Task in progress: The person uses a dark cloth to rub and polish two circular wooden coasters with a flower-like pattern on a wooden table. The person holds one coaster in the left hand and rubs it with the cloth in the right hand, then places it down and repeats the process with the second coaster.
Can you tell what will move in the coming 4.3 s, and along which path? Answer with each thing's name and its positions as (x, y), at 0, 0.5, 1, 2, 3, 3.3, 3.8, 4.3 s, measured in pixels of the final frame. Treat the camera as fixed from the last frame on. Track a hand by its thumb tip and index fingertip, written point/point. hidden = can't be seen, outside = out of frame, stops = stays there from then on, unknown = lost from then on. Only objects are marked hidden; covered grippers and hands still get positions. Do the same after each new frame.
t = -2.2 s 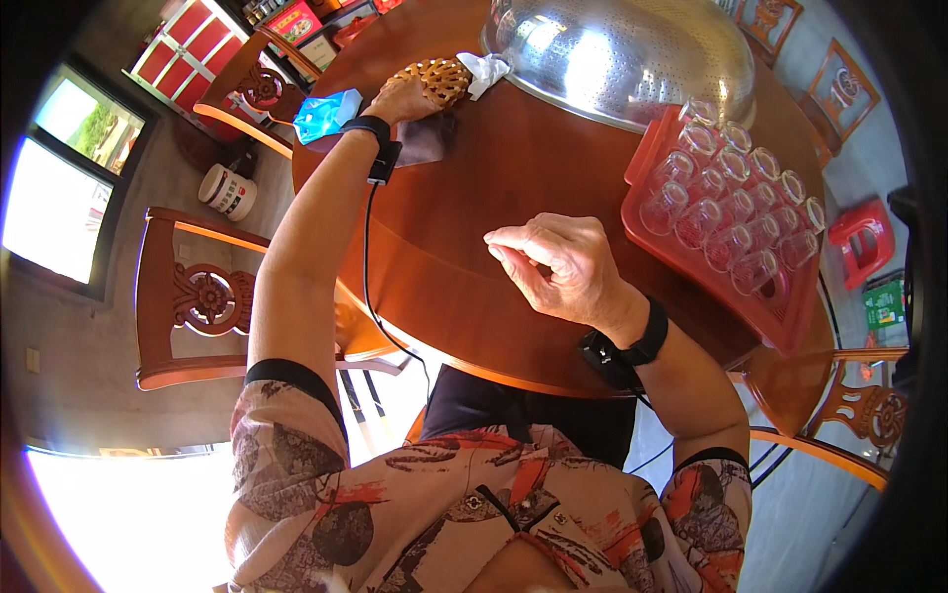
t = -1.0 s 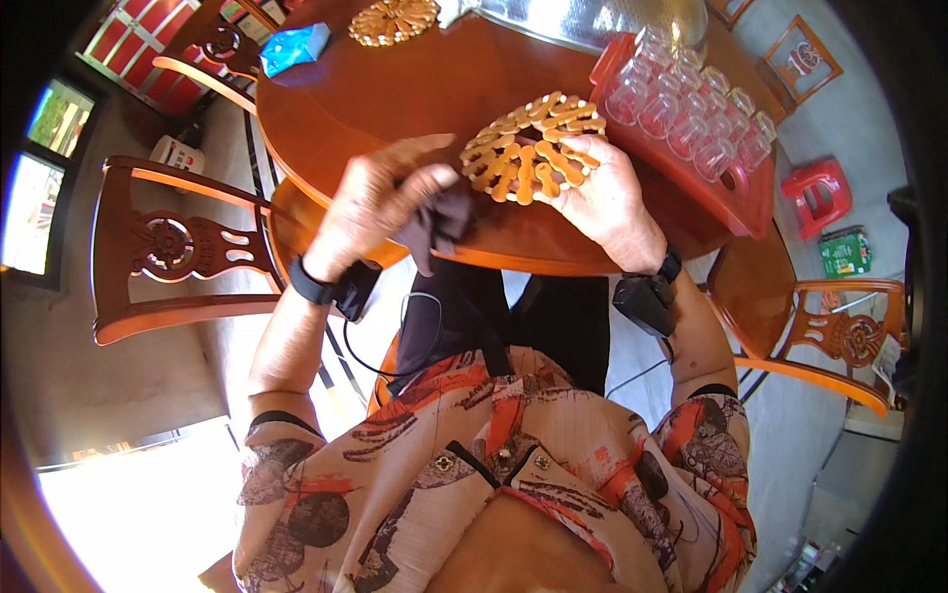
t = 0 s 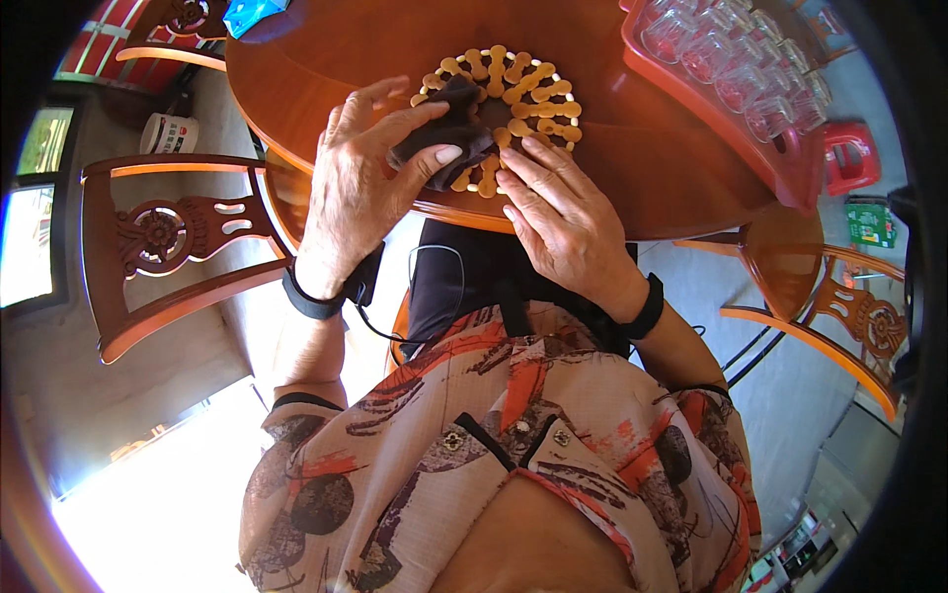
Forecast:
round wooden flower-pattern coaster: (496, 117) (500, 117) (491, 129) (488, 136) (475, 145) (473, 148) (492, 154) (487, 168)
dark brown cloth: (449, 130) (441, 86) (461, 144) (466, 136) (450, 144) (388, 114) (458, 131) (495, 132)
left hand: (441, 150)/(437, 97) (439, 109)/(447, 76) (451, 190)/(468, 154) (456, 169)/(459, 124) (418, 176)/(430, 136) (375, 148)/(383, 101) (419, 166)/(451, 122) (470, 170)/(506, 128)
right hand: (509, 208)/(505, 176) (515, 205)/(502, 178) (506, 222)/(497, 198) (508, 218)/(491, 203) (508, 223)/(491, 213) (516, 225)/(499, 210) (515, 237)/(509, 209) (543, 220)/(523, 205)

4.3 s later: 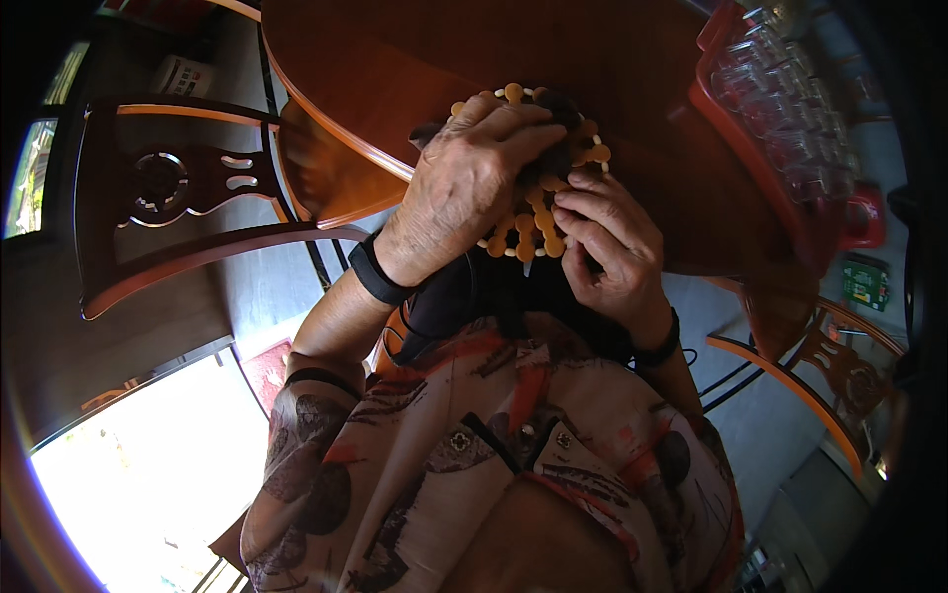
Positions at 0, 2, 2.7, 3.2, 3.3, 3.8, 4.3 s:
round wooden flower-pattern coaster: (526, 166) (510, 159) stops
dark brown cloth: (545, 133) (436, 86) (521, 137) (493, 143) (420, 125) (408, 115) (460, 157)
left hand: (510, 166)/(558, 132) (415, 114)/(441, 67) (484, 163)/(517, 118) (442, 161)/(474, 124) (397, 129)/(429, 95) (379, 127)/(409, 87) (421, 195)/(460, 157)
right hand: (574, 230)/(559, 212) (527, 226)/(541, 185) (522, 226)/(538, 185) (525, 226)/(538, 186) (526, 226)/(539, 185) (535, 220)/(541, 184) (515, 227)/(500, 202)

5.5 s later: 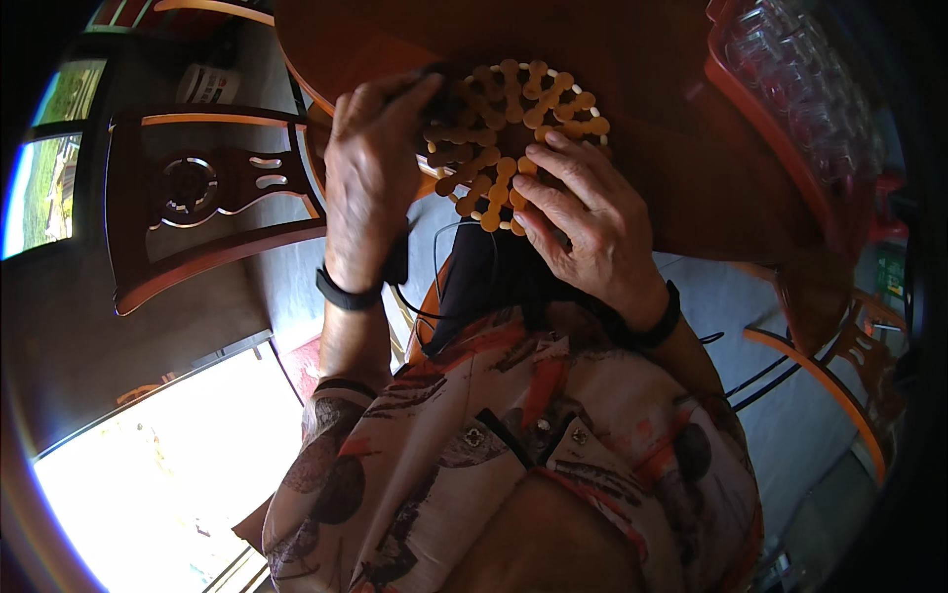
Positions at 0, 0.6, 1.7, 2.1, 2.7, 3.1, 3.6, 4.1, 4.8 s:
dark brown cloth: (441, 98) (506, 131) (446, 111) (451, 107) (411, 104) (446, 114) (420, 106) (428, 99) (502, 123)
left hand: (415, 124)/(449, 79) (472, 165)/(499, 130) (410, 126)/(432, 81) (421, 127)/(441, 86) (396, 114)/(415, 73) (433, 127)/(441, 79) (398, 120)/(417, 77) (414, 115)/(427, 65) (471, 147)/(492, 102)
right hand: (519, 208)/(524, 181) (520, 208)/(525, 184) (516, 209)/(520, 185) (541, 191)/(530, 172) (514, 222)/(519, 183) (527, 225)/(525, 193) stops

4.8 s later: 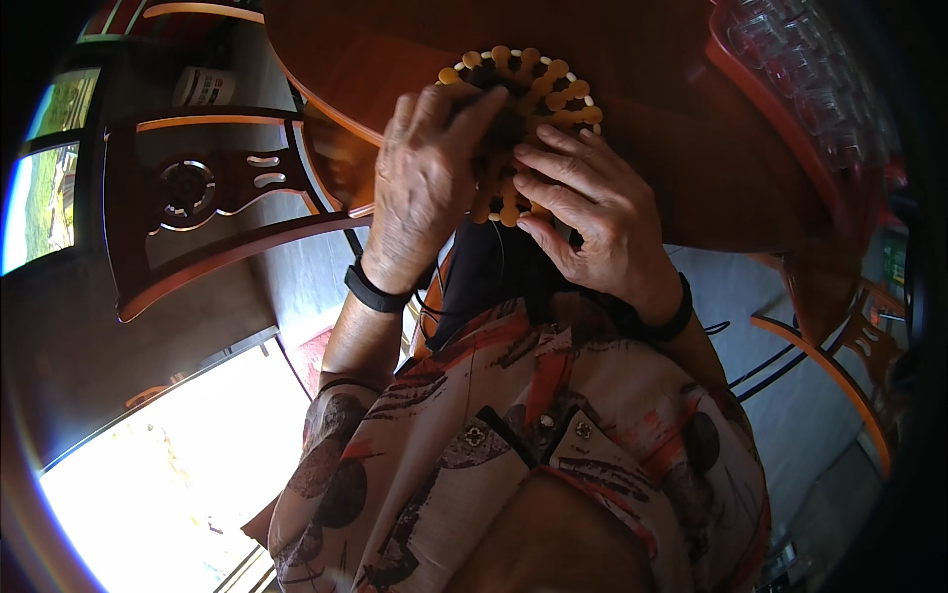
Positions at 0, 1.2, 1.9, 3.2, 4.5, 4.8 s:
dark brown cloth: (496, 113) (423, 75) (458, 125) (460, 95) (475, 99) (475, 110)
left hand: (466, 138)/(485, 92) (401, 88)/(425, 41) (429, 158)/(463, 110) (433, 92)/(455, 59) (459, 104)/(463, 74) (444, 103)/(463, 75)
right hand: (525, 215)/(522, 183) (533, 207)/(521, 180) (525, 210)/(520, 183) (520, 212)/(524, 193) (509, 209)/(515, 163) (510, 211)/(517, 172)

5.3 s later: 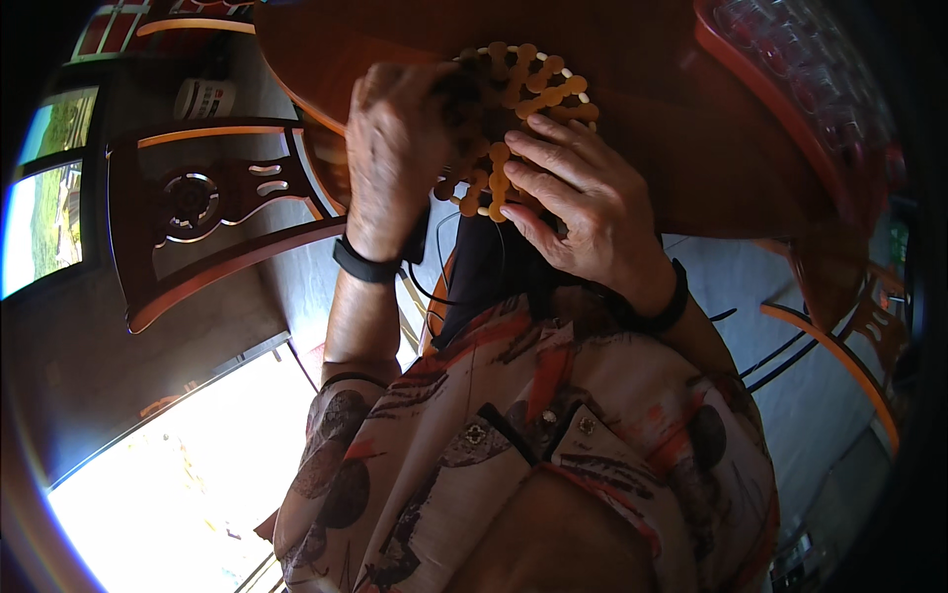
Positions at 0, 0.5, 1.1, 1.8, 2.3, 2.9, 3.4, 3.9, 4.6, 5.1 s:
round wooden flower-pattern coaster: (504, 126) (502, 126) (494, 129) (487, 136) (487, 138) (483, 139) (505, 120) stops
dark brown cloth: (461, 98) (479, 99) (465, 77) (426, 93) (410, 76) (406, 79) (457, 76) (455, 109) (473, 180) (439, 112)
left hand: (434, 97)/(450, 67) (454, 99)/(469, 69) (439, 69)/(446, 50) (425, 85)/(431, 62) (417, 69)/(432, 49) (395, 77)/(399, 51) (447, 103)/(461, 69) (442, 135)/(457, 102) (466, 215)/(487, 185) (446, 150)/(459, 120)

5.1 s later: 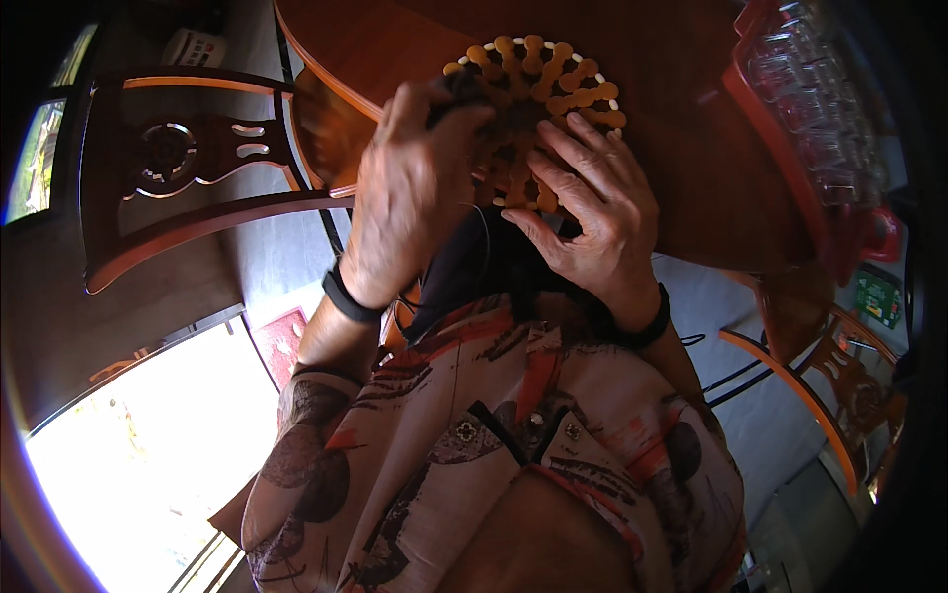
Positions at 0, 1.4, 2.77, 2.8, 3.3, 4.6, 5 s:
round wooden flower-pattern coaster: (529, 117) (527, 81) (545, 95) stops
dark brown cloth: (465, 98) (467, 96) (482, 67) (480, 80) (477, 103) (492, 51) (507, 140)
left hand: (464, 138)/(484, 110) (447, 130)/(477, 108) (479, 85)/(504, 62) (479, 105)/(505, 82) (456, 133)/(484, 111) (492, 84)/(508, 56) (484, 189)/(522, 155)
right hand: (512, 208)/(534, 155) (542, 179)/(561, 128) (530, 179)/(546, 141) (530, 178)/(546, 140) (537, 182)/(556, 143) (531, 182)/(553, 140) (522, 186)/(563, 115)

